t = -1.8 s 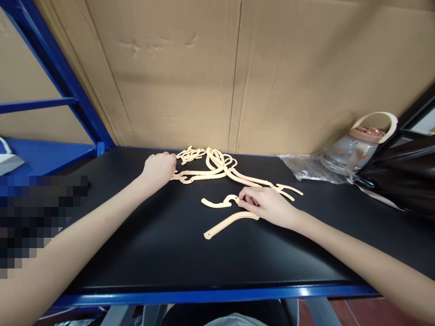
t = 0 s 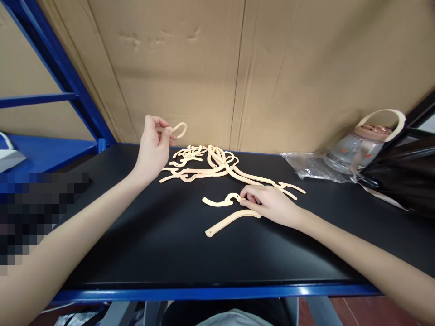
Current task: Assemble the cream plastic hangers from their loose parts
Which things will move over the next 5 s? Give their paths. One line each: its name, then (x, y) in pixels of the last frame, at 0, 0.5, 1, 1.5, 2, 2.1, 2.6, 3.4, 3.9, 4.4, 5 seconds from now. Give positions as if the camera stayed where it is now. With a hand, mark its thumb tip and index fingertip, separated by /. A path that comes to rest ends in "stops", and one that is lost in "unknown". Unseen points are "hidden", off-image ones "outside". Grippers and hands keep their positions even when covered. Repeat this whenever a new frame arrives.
cream hanger hook: (177, 129) (239, 176) (249, 174) (246, 182) (242, 191) stops
short notched cream hanger tip: hidden hidden hidden hidden (181, 156) (182, 151) (230, 200) (235, 202) stops
assembled cream hanger: (227, 169) (227, 169) (227, 169) (227, 169) (227, 169) (227, 169) (227, 169) (227, 163) (231, 163) stops
left hand: (170, 130)/(167, 129) (220, 172)/(216, 173) (202, 159)/(204, 160) (184, 165)/(179, 167) (181, 156)/(177, 162) (182, 151)/(179, 156) (230, 192)/(225, 198) (201, 176)/(195, 174) (201, 172)/(199, 173) (203, 172)/(199, 175) (200, 172)/(195, 173)
right hand: (240, 202)/(244, 203) (245, 186)/(243, 186) (251, 180)/(249, 177) (249, 186)/(247, 184) (244, 191)/(244, 192) (243, 192)/(244, 193) (241, 195)/(242, 196) (259, 179)/(258, 182) (267, 173)/(265, 174) (265, 173)/(264, 173) (264, 172)/(265, 175)

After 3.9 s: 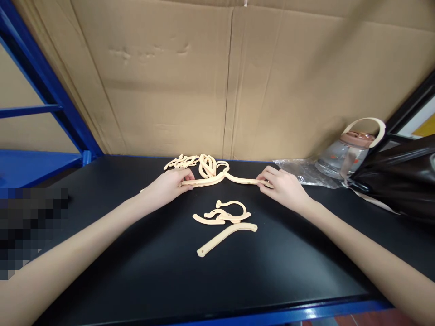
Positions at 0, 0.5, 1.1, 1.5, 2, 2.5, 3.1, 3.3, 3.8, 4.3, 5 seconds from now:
cream hanger hook: (235, 203) (235, 203) (235, 203) (235, 203) (235, 203) (231, 198) (229, 195) (231, 196) (230, 203) (229, 202) (245, 190)
long cream hanger arm: (226, 233) (226, 233) (226, 233) (226, 233) (226, 233) (225, 219) (220, 208) (221, 207) (220, 203) (215, 201) (220, 207)
long cream hanger arm: hidden hidden hidden hidden (211, 165) (211, 141) (264, 190) (258, 196) (249, 198) (238, 195) (238, 195)
short notched cream hanger tip: (229, 216) (229, 216) (229, 216) (229, 216) (229, 216) (227, 211) (226, 205) (227, 205) hidden hidden hidden
left hand: (193, 184)/(191, 185) (195, 184)/(191, 188) (192, 184)/(187, 185) (193, 183)/(190, 182) (230, 247)/(237, 206) (223, 229)/(229, 204) (219, 211)/(226, 196) (221, 210)/(226, 198) (219, 206)/(225, 197) (222, 202)/(226, 200) (219, 208)/(226, 205)
right hand: (262, 182)/(259, 184) (259, 183)/(259, 183) (258, 182)/(260, 184) (256, 184)/(259, 181) (213, 167)/(220, 166) (224, 145)/(227, 147) (249, 174)/(249, 185) (241, 187)/(241, 195) (236, 194)/(234, 193) (237, 202)/(226, 200) (247, 188)/(239, 188)

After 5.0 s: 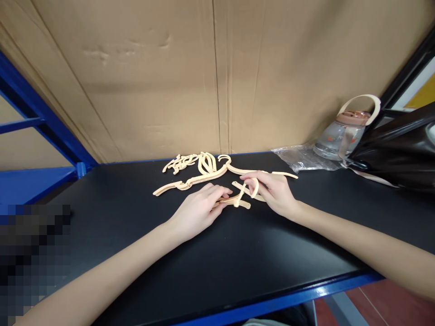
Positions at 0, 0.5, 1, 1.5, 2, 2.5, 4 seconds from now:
cream hanger hook: (247, 183) (242, 197) (245, 189) (245, 194) (244, 186) (255, 164) (259, 165)
long cream hanger arm: (225, 202) (230, 203) (231, 203) (231, 203) (231, 203) (227, 202) (210, 198)
long cream hanger arm: (250, 192) (250, 192) (250, 192) (250, 192) (250, 192) (250, 192) (244, 232)
left hand: (224, 203)/(230, 200) (235, 212)/(237, 204) (229, 201)/(232, 202) (232, 208)/(235, 210) (229, 201)/(234, 198) (226, 202)/(229, 196) (243, 223)/(247, 212)
right hand: (249, 181)/(241, 181) (246, 195)/(246, 198) (239, 200)/(237, 186) (236, 206)/(236, 202) (241, 190)/(250, 207) (250, 168)/(253, 178) (256, 161)/(251, 166)

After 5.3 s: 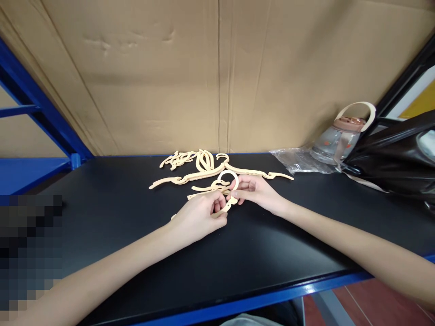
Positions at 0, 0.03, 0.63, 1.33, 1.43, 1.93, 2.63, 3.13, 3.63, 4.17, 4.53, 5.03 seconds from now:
cream hanger hook: (233, 177) (233, 177) (234, 180) (235, 181) (233, 183) (233, 184) (231, 184) (226, 192) (227, 193) (228, 193) stops
left hand: (222, 216)/(221, 214) (223, 216)/(221, 214) (223, 213)/(220, 215) (221, 213)/(213, 212) (221, 213)/(214, 212) (222, 212)/(216, 211) (226, 210)/(218, 211) (226, 210)/(219, 211) (224, 206)/(218, 209) (223, 208)/(216, 211) stops
right hand: (230, 195)/(232, 193) (230, 195)/(231, 193) (230, 199)/(232, 195) (230, 194)/(231, 194) (229, 197)/(229, 197) (231, 192)/(231, 199) (230, 195)/(229, 199) (231, 200)/(223, 201) (231, 200)/(227, 205) (230, 202)/(231, 209) (231, 205)/(228, 210) (231, 205)/(232, 212)

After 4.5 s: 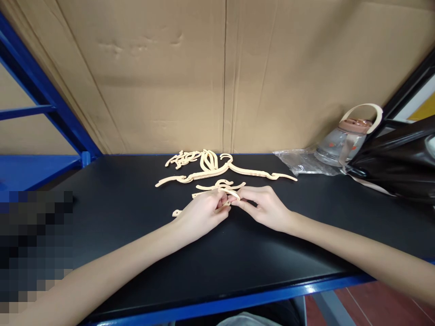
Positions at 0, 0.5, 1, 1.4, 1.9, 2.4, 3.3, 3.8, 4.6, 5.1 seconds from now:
cream hanger hook: (232, 193) (234, 194) (236, 189) (238, 185) (239, 184) (242, 182) (228, 179) (227, 181) (228, 181) (225, 174)
long cream hanger arm: (198, 195) (198, 195) (198, 195) (198, 195) (198, 195) (198, 195) (198, 195) (198, 195) (233, 190) (247, 192)
long cream hanger arm: (215, 211) (215, 212) (214, 213) (213, 213) (212, 211) (215, 209) (210, 213) (206, 217) (207, 217) (207, 213)
left hand: (226, 208)/(219, 210) (226, 209)/(221, 211) (227, 209)/(221, 213) (231, 211)/(222, 213) (230, 210)/(224, 210) (231, 207)/(226, 209) (230, 200)/(229, 199) (232, 198)/(235, 198) (233, 198)/(234, 198) (229, 190)/(231, 189)
right hand: (235, 203)/(232, 208) (235, 203)/(236, 210) (234, 201)/(232, 206) (234, 198)/(232, 200) (234, 195)/(229, 193) (236, 195)/(230, 187) (243, 185)/(237, 187) (241, 191)/(238, 189) (243, 190)/(244, 192) (253, 164)/(259, 179)

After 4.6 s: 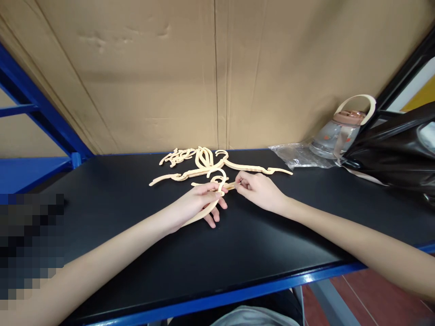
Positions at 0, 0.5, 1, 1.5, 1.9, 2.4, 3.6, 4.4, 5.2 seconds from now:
cream hanger hook: (222, 177) (218, 170) (217, 172) (221, 177) (224, 174) (228, 176) (229, 187) (225, 185) (222, 180)
long cream hanger arm: (228, 187) (243, 188) (258, 198) (264, 206) (239, 195) (237, 199) (240, 201) stops
long cream hanger arm: (200, 215) (200, 210) (201, 212) (198, 217) (198, 210) (201, 218) (197, 229) (194, 224) (193, 221)
left hand: (227, 194)/(228, 194) (222, 186)/(225, 185) (222, 189)/(225, 188) (227, 198)/(230, 199) (223, 188)/(229, 192) (228, 199)/(233, 201) (233, 201)/(229, 212) (229, 197)/(227, 204) (228, 193)/(226, 202)
right hand: (238, 185)/(238, 188) (246, 159)/(253, 174) (236, 174)/(237, 180) (239, 188)/(245, 190) (234, 195)/(229, 193) (233, 197)/(222, 185) (231, 199)/(226, 181) (233, 208)/(231, 196) (229, 207)/(233, 206)

